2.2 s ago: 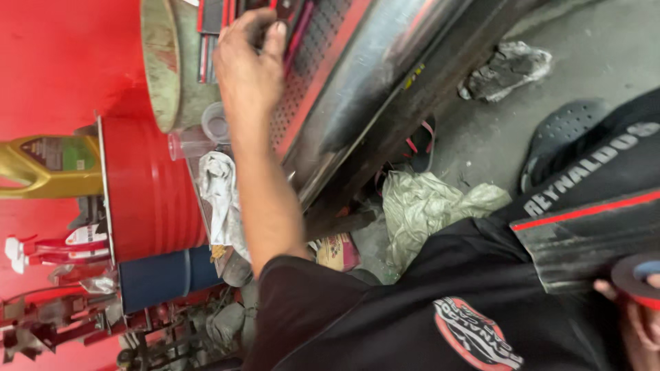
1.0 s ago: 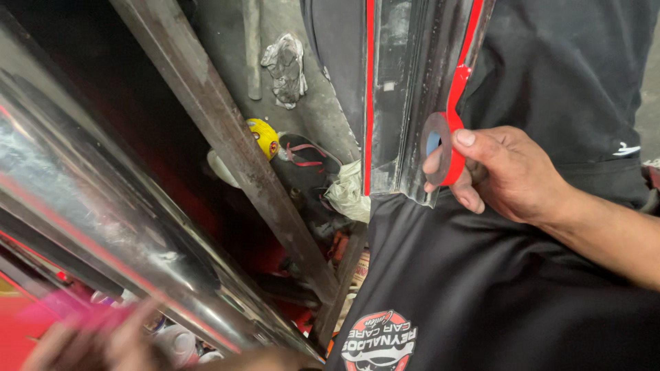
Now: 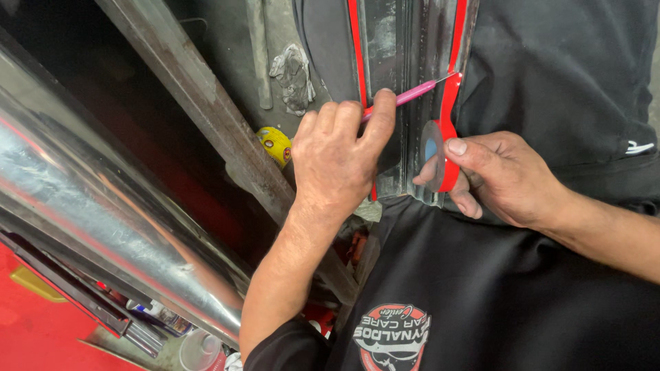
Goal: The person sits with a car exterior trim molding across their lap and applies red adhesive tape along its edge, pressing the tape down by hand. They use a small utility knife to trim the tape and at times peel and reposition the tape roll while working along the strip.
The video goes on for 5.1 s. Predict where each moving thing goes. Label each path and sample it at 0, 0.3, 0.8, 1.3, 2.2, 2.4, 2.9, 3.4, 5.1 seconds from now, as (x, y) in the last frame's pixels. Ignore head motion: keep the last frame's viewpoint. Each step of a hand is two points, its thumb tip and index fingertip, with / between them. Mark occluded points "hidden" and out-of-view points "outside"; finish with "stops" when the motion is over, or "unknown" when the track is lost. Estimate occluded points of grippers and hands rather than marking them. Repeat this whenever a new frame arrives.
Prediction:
red adhesive tape roll: (439, 156) (443, 152) (440, 183) (471, 103) (426, 107) (421, 96) (417, 107) (391, 184) hidden
pink utility knife: (407, 97) (367, 102) (422, 68) (365, 107) (368, 137) (361, 125) (356, 120) (337, 195) (367, 93)
long black car trim molding with red tape: (406, 77) (406, 77) (406, 77) (406, 77) (406, 77) (406, 77) (406, 77) (406, 77) (412, 111)
left hand: (370, 130)/(385, 94) (345, 139)/(354, 107) (413, 91)/(394, 68) (392, 134)/(395, 116) (395, 156)/(389, 145) (388, 145)/(384, 138) (381, 142)/(387, 138) (379, 194)/(371, 174) (378, 122)/(362, 100)
right hand: (454, 143)/(428, 179) (456, 144)/(428, 174) (443, 212)/(432, 212) (439, 157)/(440, 121) (417, 143)/(413, 104) (414, 136)/(415, 103) (409, 150)/(415, 121) (392, 223)/(390, 191) unknown

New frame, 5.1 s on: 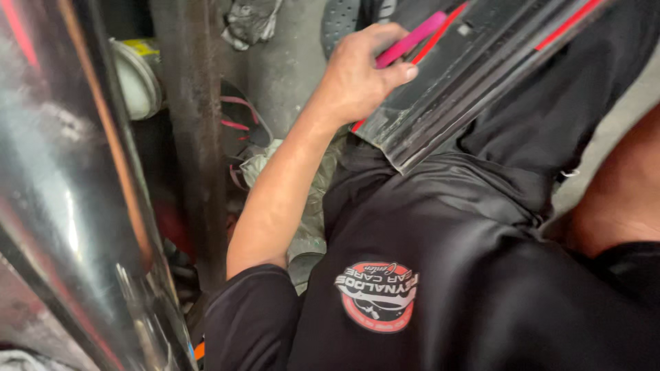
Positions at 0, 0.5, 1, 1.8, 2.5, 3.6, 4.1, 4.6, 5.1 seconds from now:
red adhesive tape roll: hidden hidden outside (586, 11) outside outside outside outside outside
pink utility knife: (412, 39) (424, 27) (439, 11) hidden hidden hidden hidden hidden hidden
long black car trim molding with red tape: (474, 67) (463, 92) outside stops
left hand: (411, 72)/(404, 44) (448, 35)/(429, 27) (449, 25)/outside (510, 97)/(569, 37) (516, 76)/(572, 12) (517, 84)/(569, 20) (508, 85)/(572, 17) (508, 81)/(573, 14) (510, 80)/(573, 13)

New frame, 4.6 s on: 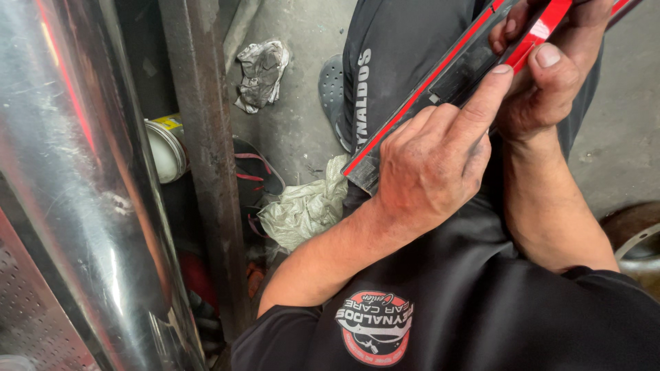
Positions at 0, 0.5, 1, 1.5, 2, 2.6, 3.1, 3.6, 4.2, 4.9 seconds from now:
red adhesive tape roll: (535, 34) (536, 33) (542, 32) (546, 27) (540, 28) (538, 35) (539, 36) (543, 34) (546, 34) (550, 36)
left hand: (472, 126)/(499, 77) (473, 125)/(499, 76) (473, 129)/(502, 77) (482, 132)/(509, 73) (478, 134)/(502, 74) (473, 139)/(495, 82) (475, 140)/(497, 83) (482, 140)/(503, 84) (484, 136)/(506, 83) (486, 135)/(506, 87)
right hand: (545, 53)/outside (547, 50)/outside (550, 49)/outside (547, 54)/outside (543, 48)/outside (552, 44)/outside (566, 32)/outside (581, 23)/(562, 13) (610, 16)/(578, 15) (621, 15)/(577, 17)

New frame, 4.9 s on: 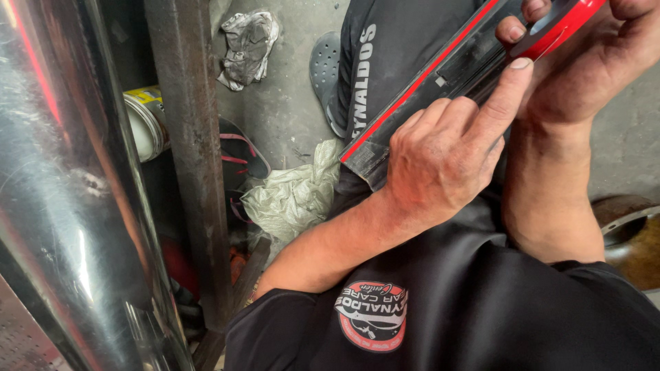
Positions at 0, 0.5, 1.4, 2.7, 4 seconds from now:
red adhesive tape roll: (557, 24) (560, 21) (557, 22) (565, 18) (567, 15)
left hand: (489, 123)/(520, 72) (487, 123)/(519, 74) (483, 117)/(517, 73) (481, 115)/(516, 75) (485, 105)/(509, 71)
right hand: (631, 6)/(587, 6) (639, 2)/(584, 3) outside/(577, 1) outside/(570, 2) outside/(567, 1)

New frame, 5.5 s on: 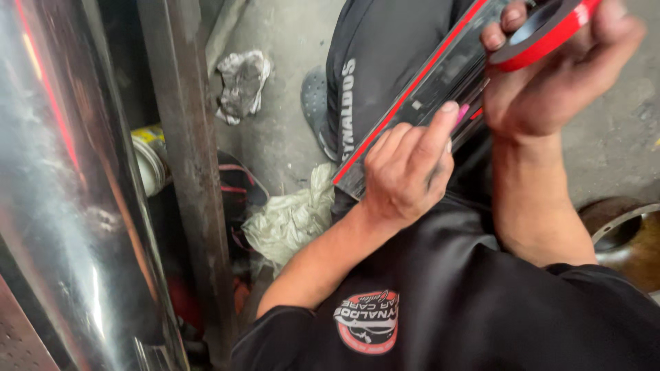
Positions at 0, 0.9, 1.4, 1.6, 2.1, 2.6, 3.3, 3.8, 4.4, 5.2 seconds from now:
red adhesive tape roll: (542, 31) (539, 39) (550, 39) (555, 39) (562, 40) (576, 43) (578, 44) (572, 43) (565, 46) (500, 49)
pink utility knife: (460, 113) (500, 87) (512, 84) (517, 85) (523, 84) (535, 83) (530, 91) (523, 93) (520, 99) (473, 60)
left hand: (444, 135)/(449, 98) (465, 123)/(489, 81) (471, 122)/(501, 80) (468, 126)/(504, 82) (470, 125)/(511, 81) (476, 132)/(522, 81) (478, 134)/(516, 88) (486, 138)/(508, 92) (474, 136)/(501, 91) (481, 64)/(478, 53)
right hand: (626, 13)/(563, 20) (568, 46)/outside (576, 46)/(584, 1) (578, 52)/outside (577, 51)/outside (580, 59)/(615, 2) (596, 51)/outside (605, 39)/outside (600, 40)/outside (514, 55)/(511, 15)

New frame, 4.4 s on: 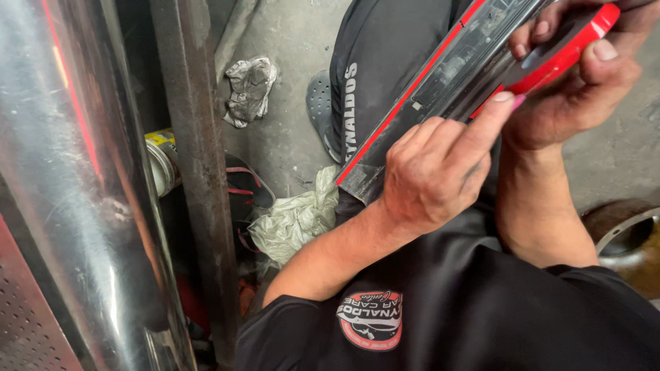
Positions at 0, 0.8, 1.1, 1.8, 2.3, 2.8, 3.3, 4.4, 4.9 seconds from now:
red adhesive tape roll: (561, 52) (498, 54) (496, 57) (456, 75) (459, 63) (451, 69) (451, 77) (457, 65) (469, 61)
pink utility knife: (517, 102) (472, 66) (462, 62) (419, 80) (412, 93) (396, 82) (399, 101) (398, 99) (424, 103)
left hand: (474, 138)/(497, 94) (480, 69)/(476, 58) (485, 62)/(479, 53) (446, 77)/(441, 78) (444, 93)/(441, 94) (440, 82)/(434, 80) (439, 94)/(438, 88) (432, 93)/(420, 35) (432, 113)/(421, 91)
right hand: (594, 46)/outside (512, 61)/(509, 22) (509, 70)/(505, 24) (468, 72)/(457, 44) (463, 71)/(456, 44) (460, 68)/(457, 42) (470, 56)/(452, 44) (472, 62)/(473, 36) (487, 57)/(495, 32)

